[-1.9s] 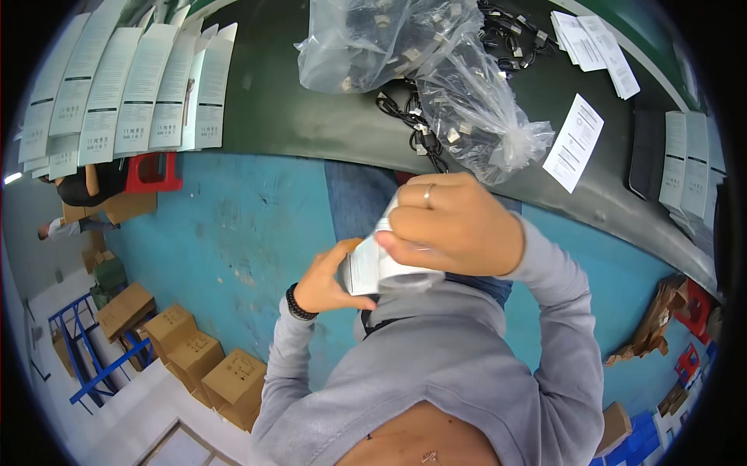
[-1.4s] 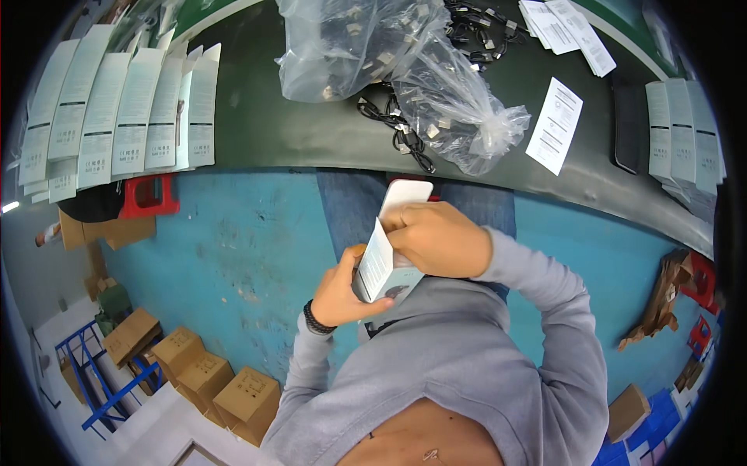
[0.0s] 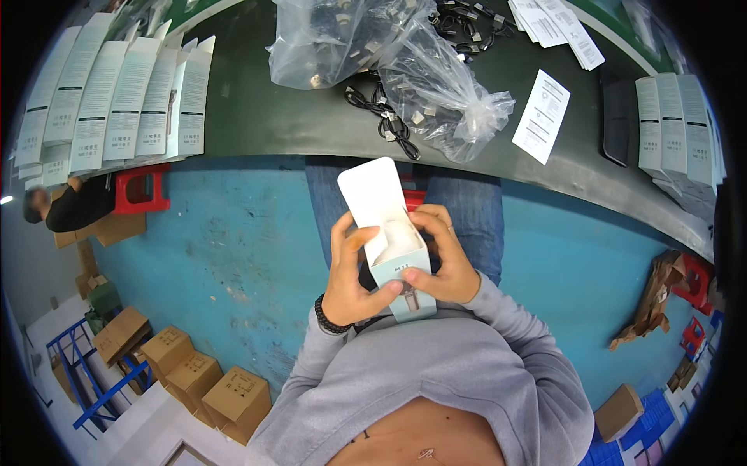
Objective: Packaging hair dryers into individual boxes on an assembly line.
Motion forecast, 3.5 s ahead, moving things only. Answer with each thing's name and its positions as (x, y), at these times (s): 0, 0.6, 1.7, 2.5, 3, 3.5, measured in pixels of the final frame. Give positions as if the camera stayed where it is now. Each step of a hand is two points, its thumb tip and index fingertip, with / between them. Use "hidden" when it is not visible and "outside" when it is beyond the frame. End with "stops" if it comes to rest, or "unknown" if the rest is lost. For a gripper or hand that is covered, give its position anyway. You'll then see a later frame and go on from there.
pale blue hair dryer box: (399, 266) (398, 266) (419, 272) (419, 269) (424, 270) (430, 204)
left hand: (401, 282)/(376, 230) (405, 273)/(389, 233) (420, 235)/(422, 224) (421, 236)/(422, 224) (426, 248)/(423, 238) (448, 194)/(420, 172)
right hand: (404, 274)/(407, 214) (418, 252)/(416, 226) (452, 242)/(441, 226) (456, 238)/(442, 221) (453, 261)/(446, 242) (456, 287)/(480, 232)

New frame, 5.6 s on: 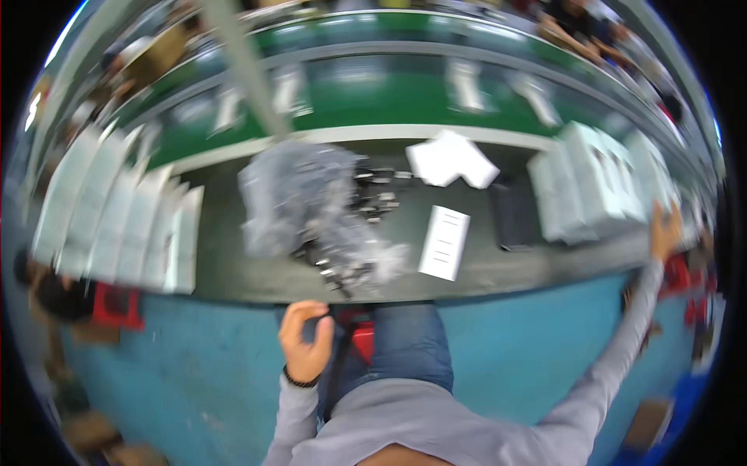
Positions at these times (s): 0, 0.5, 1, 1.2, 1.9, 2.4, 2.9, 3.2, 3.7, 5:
pale blue hair dryer box: hidden (44, 209) (44, 209) (50, 200) (291, 333) (308, 347) (272, 339) (284, 342) (310, 351) (350, 364)
white hair dryer in plastic bag: (466, 85) (466, 85) (466, 85) (466, 85) (466, 85) (466, 85) (440, 80) (431, 79) (494, 132) (361, 345)
left hand: (325, 319)/(321, 314) (183, 277)/(166, 271) (58, 202)/(29, 198) (66, 205)/(47, 187) (297, 392)/(285, 390) (314, 383)/(292, 324) (276, 366)/(264, 324) (288, 376)/(269, 329) (309, 396)/(286, 342) (349, 396)/(338, 349)

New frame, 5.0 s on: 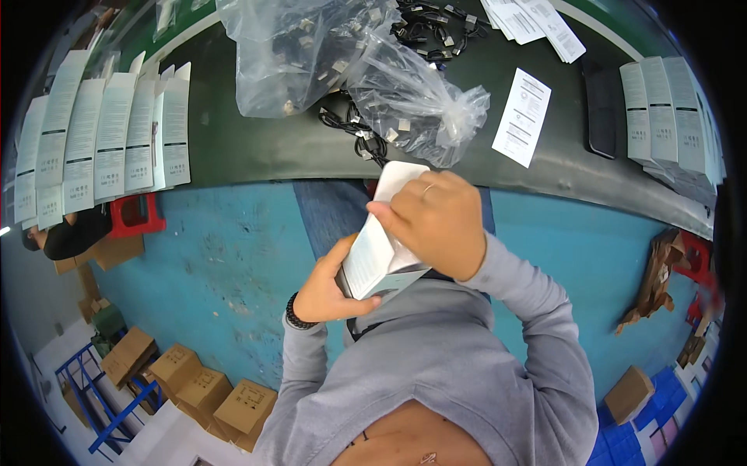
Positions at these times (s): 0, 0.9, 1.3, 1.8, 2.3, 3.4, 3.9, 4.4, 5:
pale blue hair dryer box: (383, 259) (381, 272) (387, 277) (391, 277) (399, 277) (407, 281) (398, 281) (402, 277) (424, 242)
left hand: (379, 302)/(369, 238) (385, 300)/(368, 239) (393, 302)/(381, 258) (401, 313)/(353, 248) (368, 254)/(364, 244) (391, 244)/(395, 228) (386, 247)/(386, 239) (395, 255)/(388, 247) (358, 221)/(356, 214)
right hand: (384, 208)/(405, 212) (408, 239)/(399, 224) (403, 267)/(388, 254) (407, 271)/(414, 256) (398, 255)/(402, 241) (410, 247)/(407, 227) (417, 242)/(405, 232) (421, 255)/(408, 242) (429, 291)/(448, 243)

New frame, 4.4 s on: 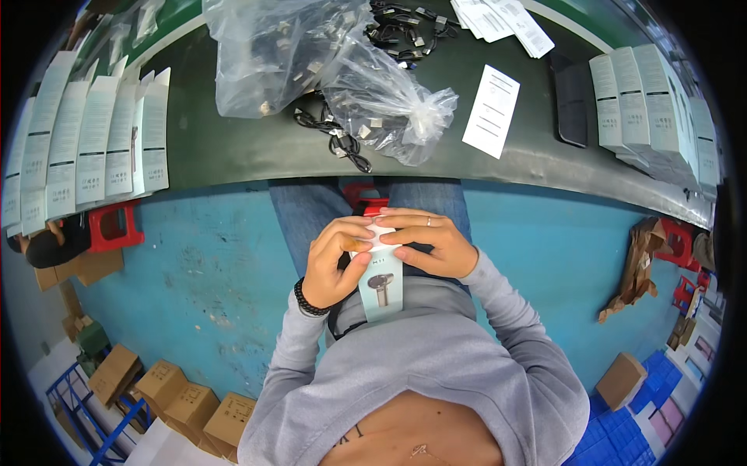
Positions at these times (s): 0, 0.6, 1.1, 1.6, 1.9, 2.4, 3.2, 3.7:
pale blue hair dryer box: (379, 275) (398, 236) hidden hidden hidden hidden hidden hidden
left hand: (371, 253)/(364, 246) (332, 218)/(330, 211) (364, 212)/(339, 160) (316, 195)/(316, 181) (324, 194)/(324, 180) (336, 187)/(330, 173) (347, 169)/(343, 157) (336, 155)/(328, 144)
right hand: (397, 253)/(384, 241) (407, 287)/(423, 237) unknown

